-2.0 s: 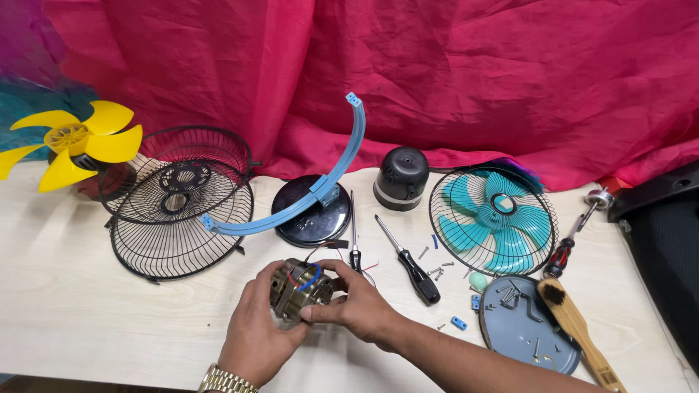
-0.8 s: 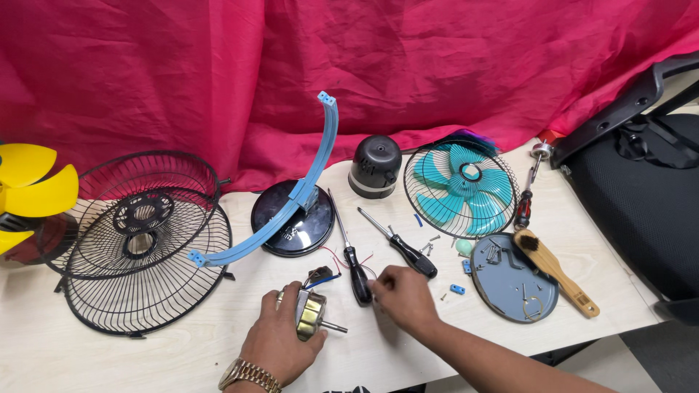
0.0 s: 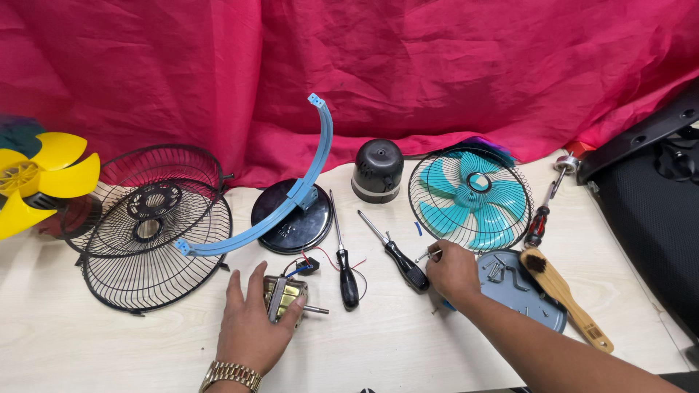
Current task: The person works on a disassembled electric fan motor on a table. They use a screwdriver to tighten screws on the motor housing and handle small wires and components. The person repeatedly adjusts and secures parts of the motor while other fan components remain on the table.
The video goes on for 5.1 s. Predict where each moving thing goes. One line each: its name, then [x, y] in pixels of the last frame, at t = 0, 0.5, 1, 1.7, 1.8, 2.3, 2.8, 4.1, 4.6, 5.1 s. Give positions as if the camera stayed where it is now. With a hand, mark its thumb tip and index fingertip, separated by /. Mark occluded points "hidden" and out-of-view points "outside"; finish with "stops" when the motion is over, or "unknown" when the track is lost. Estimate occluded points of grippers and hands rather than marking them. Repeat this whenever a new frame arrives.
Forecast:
long silver motor bolt: [427, 254] [375, 250] [355, 269] hidden hidden hidden hidden [304, 277] [295, 273] [287, 270]
left hand: [302, 300]/[260, 260] [348, 272]/[341, 258] [351, 270]/[345, 278] [355, 266]/[354, 279] [354, 261]/[356, 292] [358, 270]/[357, 273] [347, 265]/[354, 292] [301, 264]/[304, 295] [286, 259]/[291, 287] [286, 252]/[288, 280]
right hand: [432, 262]/[432, 251] [382, 258]/[378, 253] [360, 275]/[359, 276] [363, 279]/[364, 284] [365, 281]/[367, 286] [363, 274]/[364, 279] [359, 277]/[363, 285] [309, 280]/[308, 278] [289, 273]/[289, 283] [291, 268]/[287, 271]

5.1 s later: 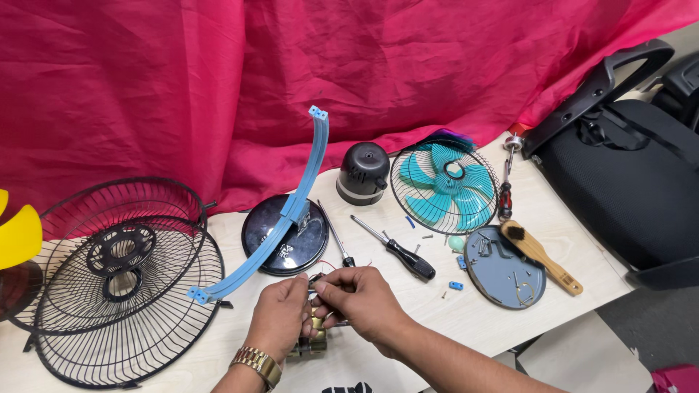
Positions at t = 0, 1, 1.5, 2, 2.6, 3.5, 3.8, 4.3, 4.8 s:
metal fan motor with wires: [312, 338] [312, 338] [312, 338] [306, 325] [305, 325] [305, 330] stops
long silver motor bolt: [311, 291] [322, 302] [327, 302] [302, 299] hidden hidden hidden hidden hidden
left hand: [303, 273]/[312, 302] [316, 290]/[324, 318] [278, 305]/[275, 307] [286, 300]/[282, 299] [288, 300]/[286, 300] [291, 300]/[284, 305] [291, 305]/[278, 313] [307, 320]/[288, 315] [303, 315]/[291, 306]
right hand: [320, 288]/[313, 293] [330, 306]/[326, 309] [338, 303]/[340, 304] [318, 297]/[321, 301] [312, 303]/[320, 296] [311, 302]/[319, 295] [310, 304]/[319, 299] [311, 303]/[317, 299] [315, 304]/[321, 306]

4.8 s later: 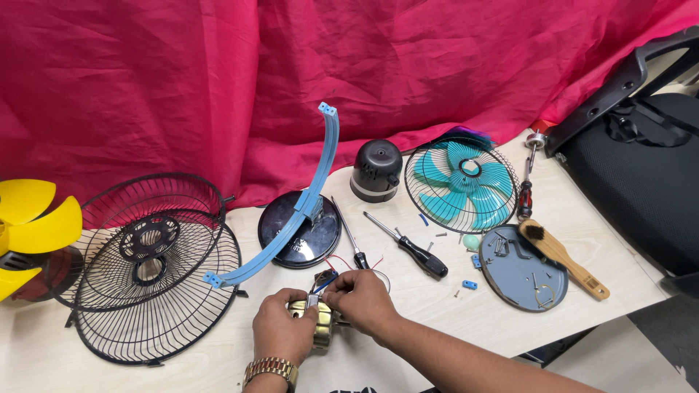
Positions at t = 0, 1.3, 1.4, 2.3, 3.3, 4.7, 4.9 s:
right hand: [325, 298]/[332, 300] [330, 316]/[336, 300] [328, 315]/[330, 302] [328, 317]/[328, 301] [327, 324]/[331, 308] [325, 340]/[327, 300] [327, 342]/[329, 302]

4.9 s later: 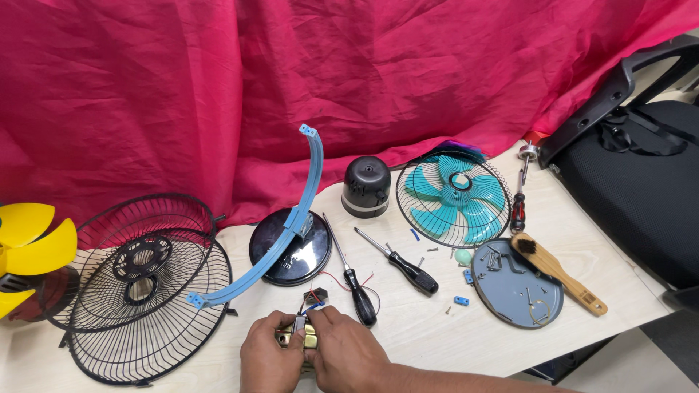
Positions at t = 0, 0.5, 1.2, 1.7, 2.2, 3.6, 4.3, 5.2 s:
thick black-handled screwdriver: [398, 261] [398, 261] [398, 261] [398, 261] [398, 261] [403, 263] [387, 316] [379, 309]
left hand: [299, 331]/[292, 321] [299, 333]/[293, 322] [301, 332]/[292, 320] [301, 333]/[294, 320] [299, 331]/[284, 309] [309, 330]/[285, 314] stops
right hand: [313, 360]/[317, 320] [312, 361]/[319, 325] [311, 359]/[313, 321] [311, 359]/[315, 317] [351, 311]/[358, 298] [411, 285]/[420, 269] [406, 327]/[404, 317] [394, 308]/[387, 307]

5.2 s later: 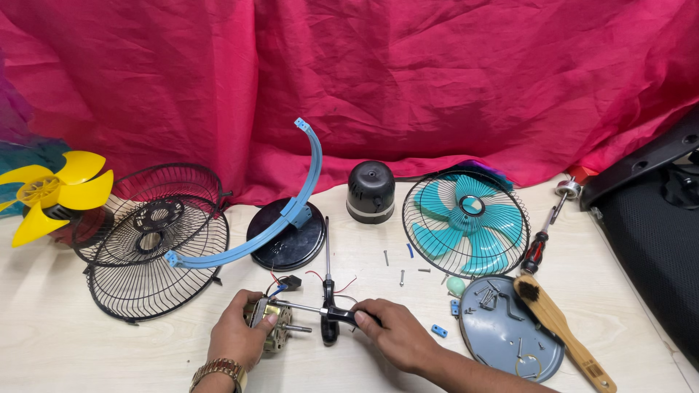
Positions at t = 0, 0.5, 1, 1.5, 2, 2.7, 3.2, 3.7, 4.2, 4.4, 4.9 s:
thick black-handled screwdriver: [333, 313] [328, 312] [331, 313] [330, 321] [330, 325] [329, 321] [328, 316] [327, 319] [326, 323] [325, 327] [328, 320]
right hand: [356, 318]/[354, 315] [353, 332]/[363, 313] [355, 320]/[367, 327] [347, 299]/[361, 326] [341, 344]/[362, 327] [344, 324]/[355, 332] [344, 313]/[356, 323] [342, 302]/[359, 329] [337, 311]/[358, 342] [332, 343]/[352, 335] [337, 332]/[353, 325]

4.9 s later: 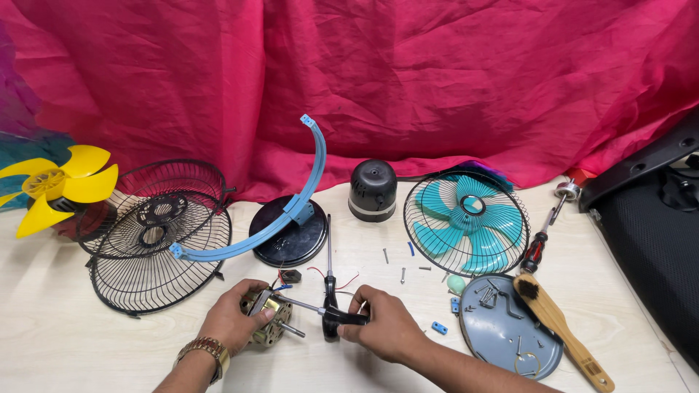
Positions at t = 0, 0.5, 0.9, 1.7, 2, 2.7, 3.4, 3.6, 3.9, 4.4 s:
thick black-handled screwdriver: [331, 313] [330, 314] [331, 317] [331, 320] [328, 331] [327, 334] [326, 332] [325, 337] [325, 339] [325, 327]
right hand: [339, 326]/[355, 320] [339, 329]/[356, 325] [335, 338]/[350, 325] [339, 333]/[345, 336] [331, 350]/[344, 344] [326, 345]/[341, 349] [322, 340]/[340, 349] [321, 328]/[329, 356] [328, 316]/[333, 361] [327, 325]/[337, 345]

